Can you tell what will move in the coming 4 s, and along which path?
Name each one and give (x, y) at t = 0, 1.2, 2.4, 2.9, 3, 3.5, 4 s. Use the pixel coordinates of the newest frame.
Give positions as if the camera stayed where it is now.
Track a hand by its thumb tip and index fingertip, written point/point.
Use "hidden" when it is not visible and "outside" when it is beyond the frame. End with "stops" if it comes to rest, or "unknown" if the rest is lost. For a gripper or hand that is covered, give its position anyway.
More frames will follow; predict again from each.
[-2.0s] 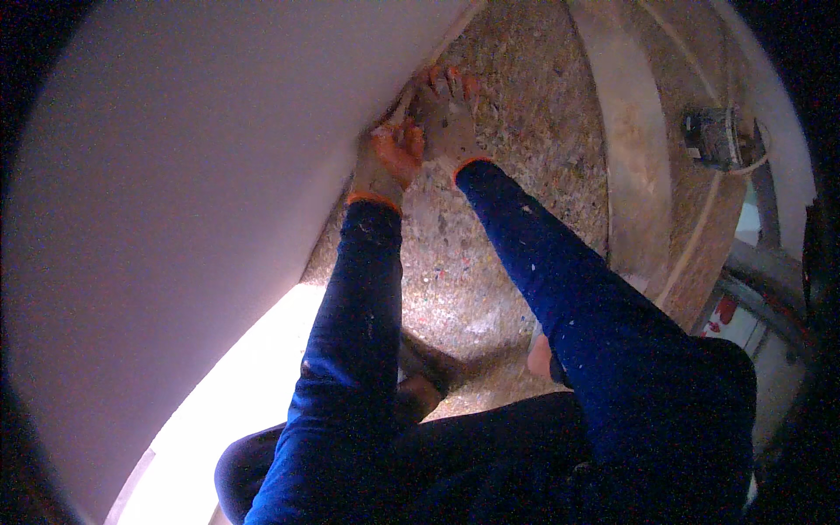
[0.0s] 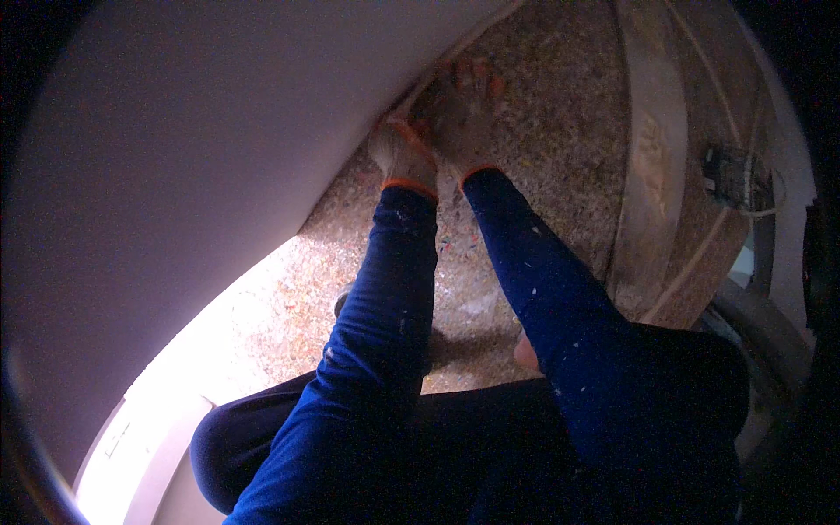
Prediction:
beige masking tape strip: (423, 85) (405, 98) (392, 107) (390, 108) (388, 108) (386, 111) (378, 122)
left hand: (392, 112)/(393, 106) (381, 134)/(374, 122) (378, 136)/(370, 125) (363, 135)/(377, 129) (377, 141)/(382, 138) (357, 145)/(358, 137) (346, 161)/(341, 147)
right hand: (433, 104)/(446, 64) (410, 121)/(425, 86) (466, 95)/(434, 75) (397, 131)/(406, 97) (398, 131)/(408, 98) (390, 139)/(402, 101) (388, 145)/(389, 117)

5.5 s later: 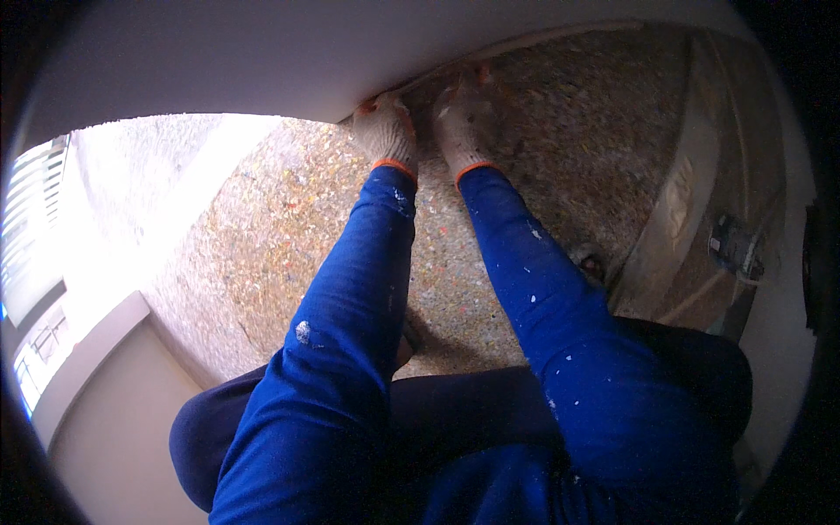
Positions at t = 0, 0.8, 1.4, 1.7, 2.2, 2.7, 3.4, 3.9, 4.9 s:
beige masking tape strip: (444, 68) (457, 64) (459, 60) (463, 59) (463, 58) (451, 69) (435, 70) (440, 69) (434, 75)
left hand: (387, 93)/(380, 91) (371, 94)/(370, 89) (367, 103)/(369, 99) (363, 103)/(362, 97) (364, 102)/(365, 96) (368, 103)/(365, 99) (378, 106)/(386, 115) (352, 115)/(376, 119) (349, 123)/(367, 129)
right hand: (439, 93)/(457, 66) (425, 98)/(446, 73) (458, 78)/(480, 56) (522, 48)/(536, 35) (441, 95)/(465, 71) (427, 103)/(441, 77) (411, 102)/(426, 72) (398, 112)/(423, 81) (418, 113)/(430, 80)

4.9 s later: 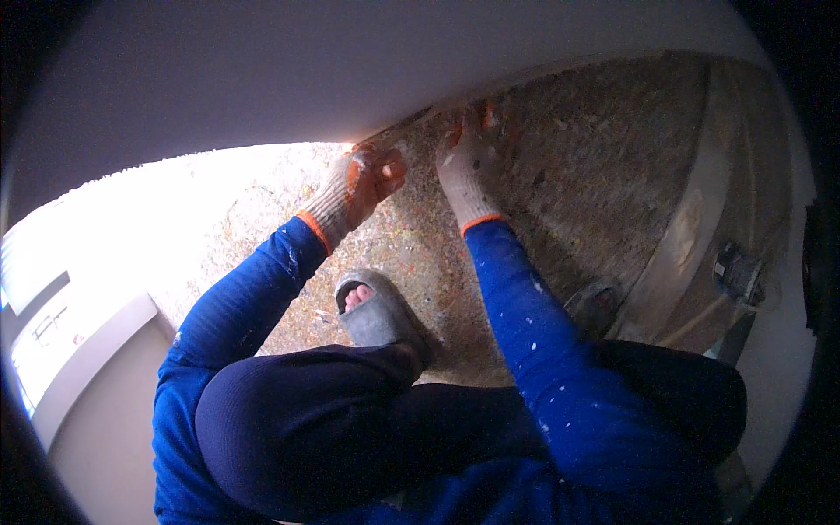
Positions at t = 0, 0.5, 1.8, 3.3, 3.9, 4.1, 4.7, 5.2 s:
beige masking tape strip: (459, 97) (459, 97) (452, 99) (466, 97) (454, 101) (455, 102) (443, 109) (428, 111)
left hand: (373, 143)/(389, 148) (359, 147)/(380, 149) (354, 153)/(363, 154) (364, 145)/(373, 142) (359, 138)/(363, 139) (355, 143)/(358, 146) (343, 140)/(351, 141) (327, 140)/(338, 146)
right hand: (441, 134)/(455, 101) (428, 141)/(444, 108) (416, 129)/(444, 104) (404, 142)/(420, 119) (411, 139)/(425, 119) (408, 137)/(422, 118) (401, 151)/(409, 124) (388, 162)/(399, 137)

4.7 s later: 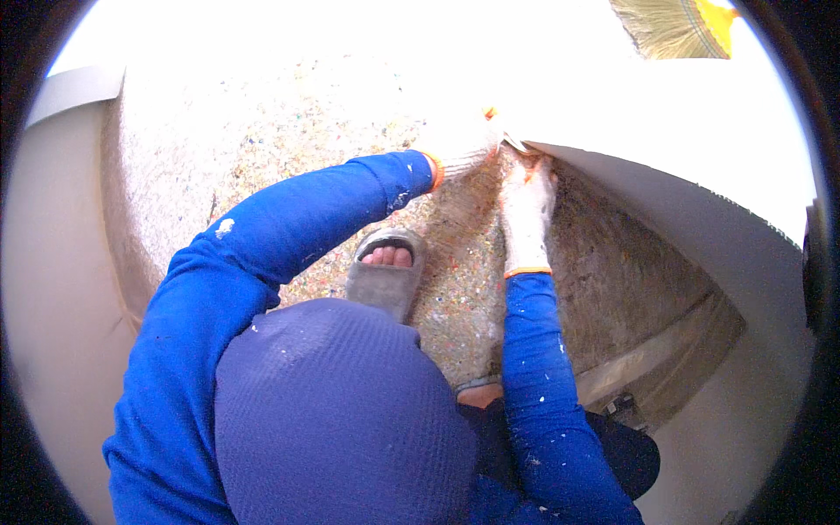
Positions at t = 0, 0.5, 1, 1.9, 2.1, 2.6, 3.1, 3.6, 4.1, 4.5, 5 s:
beige masking tape strip: (588, 182) (584, 177) (582, 176) (584, 177) (580, 177) (582, 176) (590, 180) (602, 193) (606, 185) (589, 173) (588, 171)
left hand: (503, 119)/(500, 123) (505, 110)/(499, 120) (505, 107)/(505, 114) (513, 150)/(504, 140) (516, 150)/(505, 140) (515, 141)/(510, 133) (520, 145)/(510, 135) (514, 142)/(517, 135) (471, 89)/(476, 85) (415, 102)/(416, 110) unknown
right hand: (522, 169)/(541, 156) (509, 168)/(527, 157) (489, 174)/(507, 165) (515, 177)/(532, 161) (508, 179)/(525, 161) (512, 173)/(529, 158) (505, 174)/(521, 156) (518, 145)/(523, 165) (521, 138)/(520, 147) (473, 168)/(487, 136) (458, 149)/(491, 121)

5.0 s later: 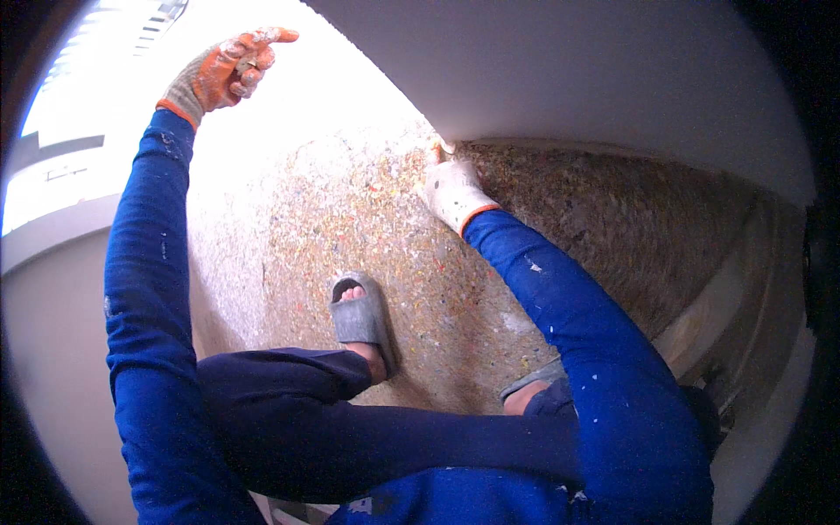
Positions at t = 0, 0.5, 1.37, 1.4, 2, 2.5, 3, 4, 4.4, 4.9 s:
beige masking tape strip: (545, 143) (560, 145) (562, 147) (562, 147) (570, 145) (546, 145) (539, 145) (547, 148) (553, 148) (562, 141)
left hand: (255, 24)/(290, 41) (307, 57)/(321, 65) (320, 79)/(329, 84) (318, 79)/(329, 84) (325, 81)/(332, 88) (329, 94)/(342, 92) (330, 94)/(341, 94) (330, 87)/(333, 90) (333, 81)/(336, 86) (344, 91)/(339, 98)
right hand: (421, 180)/(440, 146) (468, 168)/(484, 164) (466, 145)/(490, 142) (471, 144)/(493, 142) (482, 149)/(510, 148) (460, 137)/(475, 137) (412, 173)/(440, 134) (441, 178)/(453, 144) (451, 157)/(476, 166) (486, 154)/(507, 152)

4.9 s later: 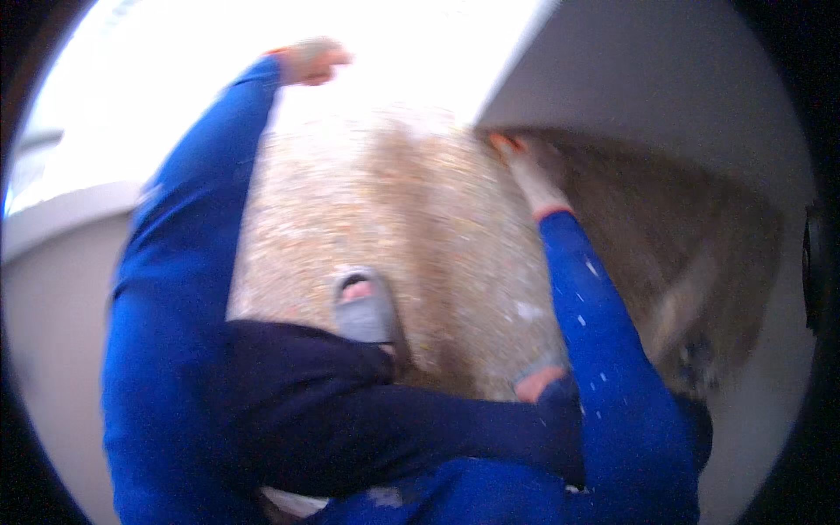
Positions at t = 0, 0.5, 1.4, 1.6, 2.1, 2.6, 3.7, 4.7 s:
left hand: (352, 65)/(344, 73) (416, 45)/(416, 50) (354, 56)/(352, 64) (345, 61)/(344, 70) (358, 56)/(353, 62) (358, 60)/(358, 68) (336, 67)/(330, 74) (309, 135)/(305, 145)
right hand: (499, 140)/(514, 139) (491, 118)/(495, 121) (480, 131)/(500, 137) (523, 132)/(539, 136) (581, 149)/(597, 149) (500, 146)/(508, 139) (423, 153)/(461, 137) (662, 160)/(681, 162)

